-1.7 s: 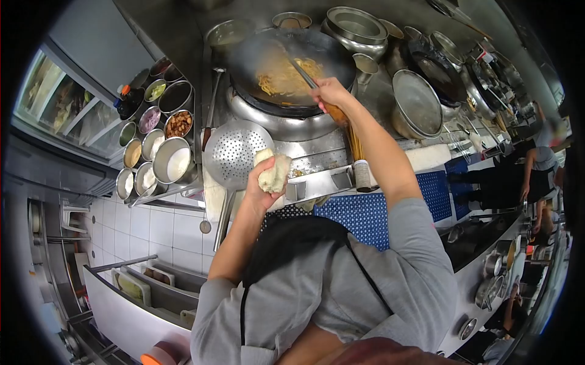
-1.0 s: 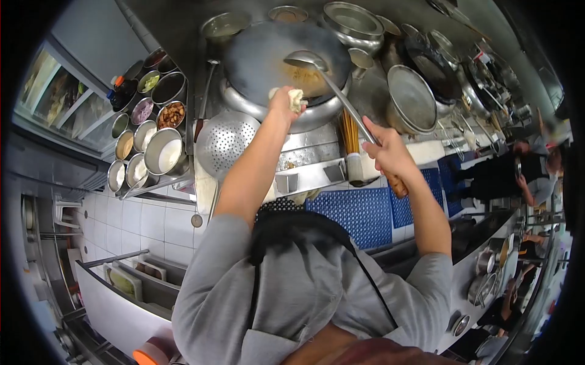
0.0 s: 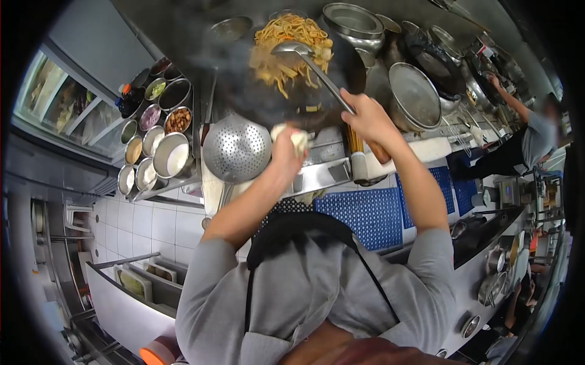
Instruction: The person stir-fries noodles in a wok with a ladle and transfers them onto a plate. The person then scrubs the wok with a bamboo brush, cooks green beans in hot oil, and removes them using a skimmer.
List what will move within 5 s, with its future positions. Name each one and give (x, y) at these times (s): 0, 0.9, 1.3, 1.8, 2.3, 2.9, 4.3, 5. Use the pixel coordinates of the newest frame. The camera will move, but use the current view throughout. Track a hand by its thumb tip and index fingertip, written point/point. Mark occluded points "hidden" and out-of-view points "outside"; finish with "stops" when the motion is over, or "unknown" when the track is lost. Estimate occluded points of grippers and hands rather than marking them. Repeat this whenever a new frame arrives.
black wok: (292, 71) (277, 60) (277, 60) (277, 60) (283, 63) (283, 68) (287, 66) (287, 64)
steel ladle with wooden handle: (333, 89) (330, 108) (327, 109) (311, 94) (315, 94) (332, 103) (329, 110) (338, 94)
folded white cloth: (292, 138) (294, 133) (254, 162) (275, 157) (286, 105) (300, 106) (291, 101) (298, 120)
stir-fried noodles: (292, 49) (275, 70) (275, 70) (288, 63) (287, 66) (287, 72) (290, 76) (285, 71)
left hand: (295, 126)/(298, 126) (297, 119)/(303, 124) (252, 156)/(262, 153) (276, 149)/(285, 147) (278, 89)/(291, 98) (298, 99)/(301, 100) (290, 92)/(294, 93) (300, 105)/(304, 112)
right hand: (347, 113)/(344, 87) (345, 137)/(345, 113) (345, 131)/(339, 110) (326, 116)/(324, 99) (323, 111)/(323, 93) (346, 132)/(347, 111) (333, 146)/(340, 123) (332, 118)/(342, 102)

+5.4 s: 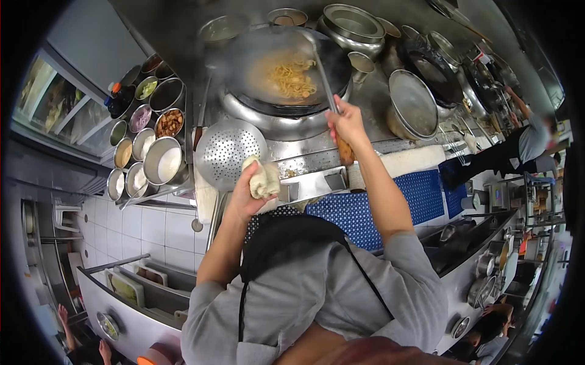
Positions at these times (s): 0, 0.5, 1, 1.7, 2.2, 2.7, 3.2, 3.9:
black wok: (288, 67) (288, 67) (288, 67) (286, 85) (295, 72) (287, 66) (282, 68) (282, 68)
steel ladle with wooden handle: (328, 91) (305, 93) (343, 112) (347, 110) (351, 106) (330, 131) (333, 76) outside
folded white cloth: (262, 179) (273, 175) (290, 110) (292, 155) (293, 134) (287, 111) (279, 170) (202, 210)
stir-fried noodles: (285, 77) (279, 79) (290, 82) (296, 55) (292, 63) (284, 72) stops
left hand: (256, 164)/(271, 165) (272, 164)/(286, 162) (285, 91)/(294, 98) (294, 139)/(299, 137) (291, 121)/(297, 124) (287, 98)/(291, 105) (280, 164)/(291, 158) (194, 206)/(214, 193)
right hand: (327, 114)/(335, 97) (313, 108)/(306, 90) (362, 150)/(360, 121) (362, 137)/(356, 114) (362, 141)/(363, 111) (331, 174)/(337, 155) (340, 117)/(344, 88) outside

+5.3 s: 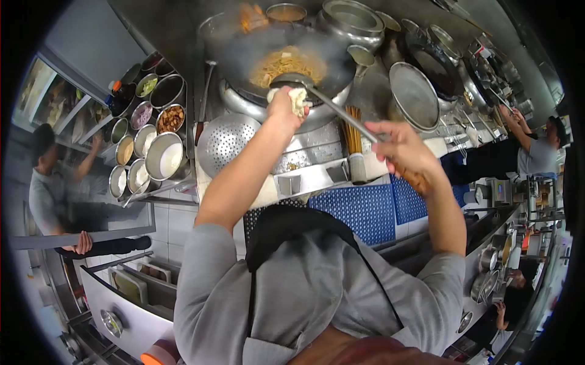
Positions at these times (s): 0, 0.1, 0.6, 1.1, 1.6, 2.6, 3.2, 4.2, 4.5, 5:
steel ladle with wooden handle: (349, 119) (347, 109) (336, 94) (355, 126) (331, 93) (352, 104) (349, 112) (347, 124) (340, 113) (326, 111)
folded white cloth: (293, 99) (293, 102) (293, 111) (291, 100) (282, 144) (287, 111) (291, 114) (287, 101) stops
left hand: (292, 87)/(296, 89) (290, 90)/(295, 92) (291, 102)/(296, 103) (291, 91)/(293, 91) (286, 133)/(290, 133) (277, 94)/(291, 101) (289, 102)/(294, 101) (288, 90)/(290, 91) (289, 91)/(293, 95) (288, 91)/(294, 95)
right hand: (373, 148)/(366, 125) (366, 135)/(361, 115) (347, 115)/(344, 95) (380, 161)/(375, 139) (332, 116)/(339, 99) (368, 138)/(365, 114) (366, 138)/(360, 118) (366, 154)/(363, 133) (349, 148)/(354, 129) (343, 138)/(338, 116)

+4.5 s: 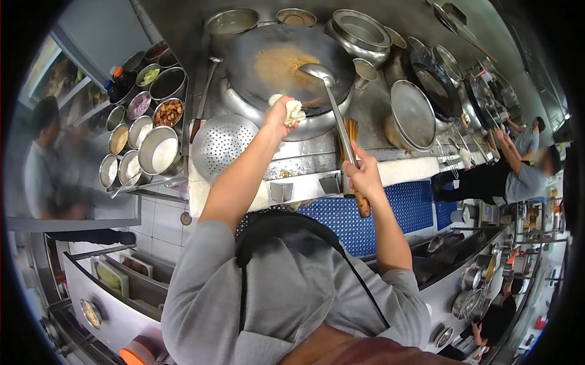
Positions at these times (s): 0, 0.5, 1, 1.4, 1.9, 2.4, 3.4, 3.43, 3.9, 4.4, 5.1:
black wok: (291, 67) (287, 64) (290, 64) (293, 71) (297, 76) (299, 71) (293, 68) (293, 68) (293, 68) (293, 65) (297, 85)
steel ladle with wooden handle: (340, 126) (327, 123) (325, 116) (348, 118) (351, 124) (346, 113) (340, 96) (339, 93) (330, 105) (351, 139) (350, 126)
folded white cloth: (291, 110) (291, 110) (292, 112) (301, 117) (293, 121) (291, 120) (287, 164) (285, 167) (247, 174) (292, 106) (291, 145)
stir-fried noodles: (285, 68) (285, 69) (289, 67) (288, 78) (299, 76) (308, 79) (292, 74) (292, 74) (297, 77) (301, 74) (301, 57)
left hand: (292, 98)/(295, 102) (291, 98)/(296, 102) (292, 99)/(296, 103) (299, 106)/(304, 106) (293, 113)/(296, 113) (293, 111)/(296, 112) (293, 152)/(295, 155) (290, 153)/(293, 156) (247, 159)/(255, 161) (290, 91)/(296, 97) (290, 131)/(296, 131)
right hand: (346, 161)/(352, 143) (341, 151)/(338, 129) (333, 140)/(332, 121) (352, 147)/(353, 126) (362, 147)/(359, 128) (352, 134)/(350, 115) (337, 120)/(342, 107) (335, 114)/(338, 102) (357, 126)/(339, 104) (366, 174)/(365, 146) (364, 151)/(358, 126)

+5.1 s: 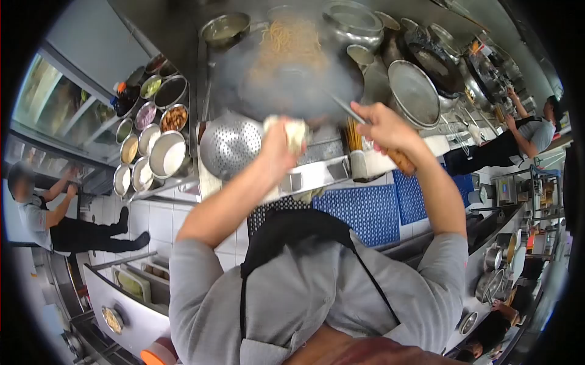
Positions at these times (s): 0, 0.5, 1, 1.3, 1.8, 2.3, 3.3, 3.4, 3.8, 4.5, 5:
black wok: (288, 75) (288, 67) (281, 60) (283, 60) (283, 60) (282, 59) (287, 64) (289, 63) (302, 61) (289, 58) (280, 61)
steel ladle with wooden handle: (345, 107) (352, 123) (343, 97) (319, 79) (339, 101) (345, 119) (357, 119) (360, 115) (332, 122) (331, 122) (321, 69)
folded white cloth: (291, 132) (289, 111) (289, 101) (308, 158) (282, 125) (290, 100) (286, 109) (286, 101) (287, 102) (288, 102) (308, 134)
stir-fried noodles: (289, 48) (285, 40) (282, 63) (278, 67) (282, 67) (298, 66) (289, 50) (296, 63) (303, 64) (292, 62) (281, 66)
left hand: (288, 119)/(294, 119) (287, 99)/(290, 100) (286, 87)/(292, 94) (312, 149)/(319, 150) (270, 104)/(286, 113) (288, 88)/(293, 90) (282, 97)/(287, 98) (282, 89)/(285, 90) (287, 88)/(292, 93) (284, 88)/(288, 93) (313, 121)/(317, 123)
right hand: (362, 129)/(353, 106) (375, 154)/(366, 128) (343, 121)/(351, 103) (313, 80)/(321, 69) (367, 129)/(355, 106) (372, 149)/(363, 124) (379, 153)/(372, 128) (376, 147)/(372, 122) (330, 159)/(341, 136) (333, 164)/(340, 142) (319, 81)/(321, 68)

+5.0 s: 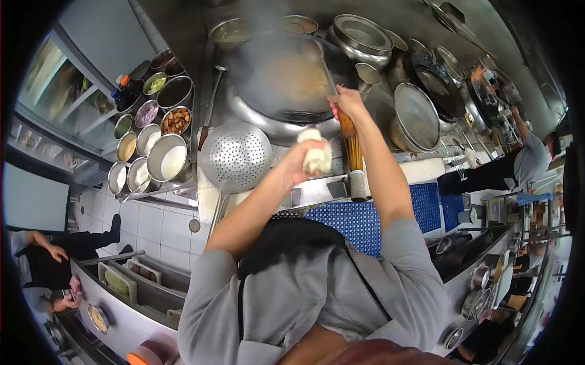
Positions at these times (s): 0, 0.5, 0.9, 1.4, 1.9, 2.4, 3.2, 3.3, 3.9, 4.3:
black wok: (292, 73) (292, 73) (298, 73) (300, 90) (301, 84) (295, 75) (295, 71) (297, 71) (304, 84) (310, 83)
steel ladle with wooden handle: (332, 87) (349, 119) (359, 143) (355, 132) (362, 139) (349, 123) (333, 100) (322, 105) (351, 137) (353, 115)
folded white cloth: (315, 153) (297, 132) (302, 115) (302, 155) (297, 131) (293, 114) (294, 116) (293, 117) (306, 123) (301, 151)
stir-fried noodles: (292, 79) (299, 81) (304, 82) (305, 61) (300, 60) (286, 81) (300, 76) (301, 74) (290, 89) (310, 68)
left hand: (322, 141)/(325, 143) (292, 112)/(302, 122) (299, 102)/(303, 104) (304, 142)/(307, 141) (295, 120)/(299, 122) (292, 104)/(295, 106) (293, 103)/(299, 108) (293, 104)/(296, 109) (300, 113)/(307, 115) (302, 142)/(301, 142)
right hand: (329, 99)/(332, 86) (376, 152)/(365, 128) (380, 175)/(373, 147) (372, 158)/(368, 135) (381, 181)/(377, 154) (366, 163)/(365, 136) (338, 123)/(337, 105) (333, 129)/(332, 111) (366, 167)/(361, 142) (363, 139)/(360, 114)

